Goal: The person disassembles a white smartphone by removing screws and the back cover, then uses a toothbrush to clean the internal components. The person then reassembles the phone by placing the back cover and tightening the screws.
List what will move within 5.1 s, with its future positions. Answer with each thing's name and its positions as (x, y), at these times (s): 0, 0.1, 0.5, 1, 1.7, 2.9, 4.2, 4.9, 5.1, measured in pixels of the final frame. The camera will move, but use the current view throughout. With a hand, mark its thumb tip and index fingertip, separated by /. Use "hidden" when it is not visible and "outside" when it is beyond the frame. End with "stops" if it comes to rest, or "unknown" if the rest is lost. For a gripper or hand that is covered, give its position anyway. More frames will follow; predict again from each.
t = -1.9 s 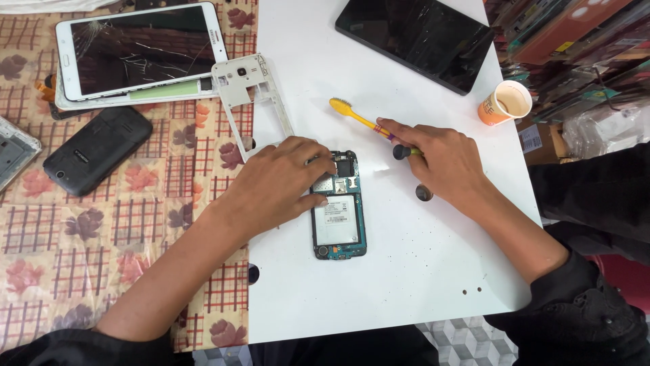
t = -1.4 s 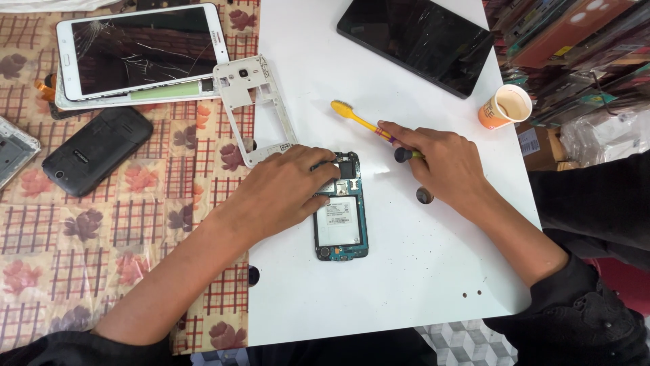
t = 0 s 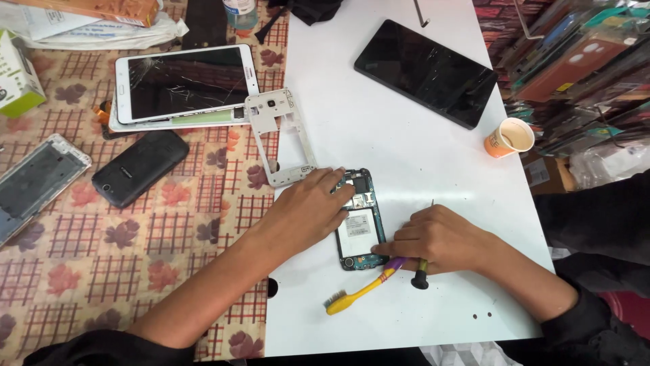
yellow and purple toothbrush: (391, 267) (390, 267) (386, 265) (392, 256) (398, 233) (394, 228) (423, 156) (401, 154) (405, 154)
black and green screwdriver: (422, 266) (422, 267) (417, 269) (422, 263) (425, 242) (411, 232) (437, 163) (412, 169) (404, 182)
white phone back frame: (281, 137) (281, 137) (281, 137) (281, 137) (281, 137) (281, 137) (291, 139) (356, 205) (357, 207)
left hand: (343, 214)/(345, 190) (343, 213)/(345, 190) (345, 212)/(345, 186) (336, 205)/(341, 186) (327, 208)/(339, 184) (337, 210)/(335, 187) (302, 196)/(295, 164) (370, 264)/(367, 232) (375, 268)/(367, 239)
right hand: (395, 270)/(380, 251) (395, 271)/(382, 250) (391, 270)/(385, 248) (399, 264)/(383, 241) (401, 238)/(387, 219) (419, 229)/(373, 195) (426, 171)/(426, 160) (419, 180)/(406, 152) (411, 189)/(395, 165)

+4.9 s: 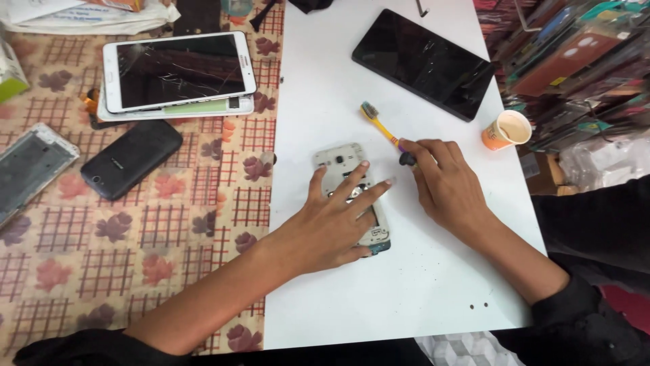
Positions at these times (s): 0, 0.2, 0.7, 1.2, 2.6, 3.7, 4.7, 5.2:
black and green screwdriver: (409, 161) (401, 173) (405, 218) (404, 249) (408, 265) (444, 211) (431, 188) (421, 186)
opened smartphone body: (366, 216) (365, 210) (354, 207) (356, 214) (359, 239) (377, 248) (364, 168) (363, 158)
white phone back frame: (352, 197) (353, 199) (353, 202) (355, 211) (359, 236) (377, 246) (363, 166) (363, 156)
left hand: (366, 257)/(362, 224) (370, 261)/(363, 231) (348, 208)/(338, 169) (349, 228)/(343, 168) (351, 243)/(341, 179) (380, 223)/(376, 207) (369, 187)/(365, 172) (368, 199)/(365, 189)
right hand: (417, 172)/(404, 143) (408, 181)/(393, 157) (388, 223)/(375, 212) (392, 266)/(382, 255) (401, 291)/(387, 276) (400, 212)/(404, 218) (400, 205)/(413, 207) (396, 198)/(396, 199)

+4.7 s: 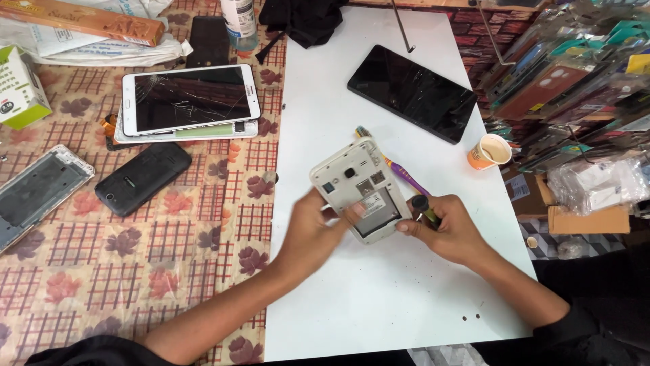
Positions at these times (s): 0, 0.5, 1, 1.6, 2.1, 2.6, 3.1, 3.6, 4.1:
black and green screwdriver: (427, 211) (416, 210) (422, 208) (410, 211) (400, 220) (444, 188) (442, 230) (444, 250) (449, 255)
opened smartphone body: (363, 193) (362, 184) (381, 194) (368, 213) (367, 215) (367, 215) (364, 226) stops
white phone back frame: (362, 191) (362, 182) (381, 192) (368, 212) (367, 214) (367, 214) (364, 225) stops
left hand: (367, 209)/(364, 196) (367, 222)/(364, 212) (370, 244)/(363, 231) (291, 212)/(286, 211) (295, 229)/(298, 231) (354, 247)/(355, 244) (372, 263)/(374, 247) (378, 271)/(386, 246) (379, 272)/(388, 248)
right hand: (398, 228)/(410, 230) (393, 221)/(394, 222) (395, 222)/(395, 194) (383, 234)/(385, 180) (383, 240)/(377, 210) (425, 210)/(472, 161) (418, 253)/(476, 216) (411, 264)/(470, 235) (427, 276)/(445, 247)

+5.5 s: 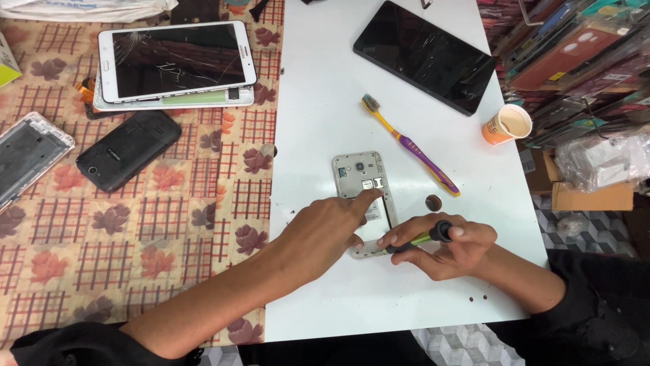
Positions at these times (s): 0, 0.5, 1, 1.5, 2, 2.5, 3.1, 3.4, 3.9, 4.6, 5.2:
black and green screwdriver: (418, 240) (409, 246) (406, 243) (405, 243) (404, 246) (400, 242) (400, 255) (399, 242) (406, 246) (404, 253) (441, 259)
left hand: (354, 238)/(372, 190) (356, 241)/(373, 190) (348, 237)/(371, 192) (345, 237)/(371, 191) (349, 237)/(369, 192) (349, 239)/(372, 194) (349, 239)/(371, 194) (345, 236)/(372, 194) (344, 239)/(371, 197) (348, 240)/(371, 191) (265, 201)/(272, 200)
right hand: (399, 261)/(425, 227) (394, 264)/(418, 234) (402, 252)/(417, 228) (396, 267)/(427, 227) (391, 259)/(415, 228) (400, 265)/(416, 230) (392, 267)/(411, 251) (400, 263)/(414, 236) (390, 259)/(420, 230) (390, 259)/(404, 251) (491, 261)/(423, 249)

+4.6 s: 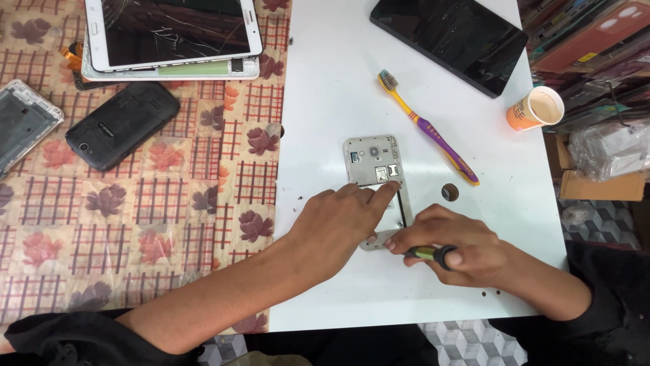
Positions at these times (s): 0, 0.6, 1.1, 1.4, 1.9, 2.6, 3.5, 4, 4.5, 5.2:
black and green screwdriver: (424, 253) (464, 261) (451, 256) (476, 237) (481, 247) (478, 259) (459, 258) (448, 260) (441, 251) (439, 247)
left hand: (360, 232)/(387, 181) (272, 186)/(280, 185) (292, 194)/(293, 190) (366, 218)/(375, 211) (382, 238)/(391, 218) (383, 240)/(394, 221) (341, 208)/(359, 171) (308, 202)/(340, 164) (277, 191)/(289, 195) (281, 194)/(290, 199)
right hand: (406, 256)/(427, 254) (522, 269)/(443, 247) (473, 274)/(434, 244) (552, 240)/(457, 229) (546, 256)/(458, 239) (552, 269)/(457, 250) (427, 258)/(490, 256) (419, 261)/(473, 258) (420, 251)/(422, 243) (414, 258)/(463, 234)

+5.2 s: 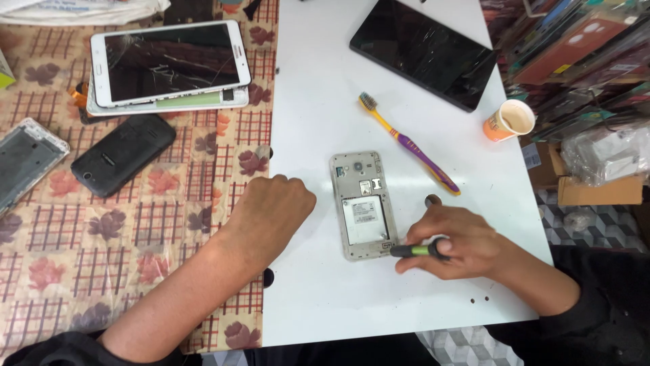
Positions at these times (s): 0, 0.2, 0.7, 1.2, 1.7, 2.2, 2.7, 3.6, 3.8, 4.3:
black and green screwdriver: (417, 250) (413, 251) (415, 246) (412, 246) (407, 245) (412, 255) (483, 241) (473, 259) (444, 246) (428, 241)
left hand: (274, 211)/(283, 216) (300, 213)/(311, 208) (353, 242)/(353, 239) (356, 237)/(352, 234) (354, 235)/(360, 227) (354, 234)/(358, 229) (381, 247)/(395, 214) (382, 237)/(397, 197) (370, 221)/(378, 177) (365, 223)/(376, 176)
right hand: (400, 264)/(431, 234) (404, 262)/(421, 238) (403, 274)/(431, 239) (395, 263)/(426, 234) (401, 258)/(417, 236) (391, 265)/(424, 255) (437, 244)/(507, 222) (429, 265)/(502, 248) (421, 251)/(470, 227) (411, 247)/(445, 228)

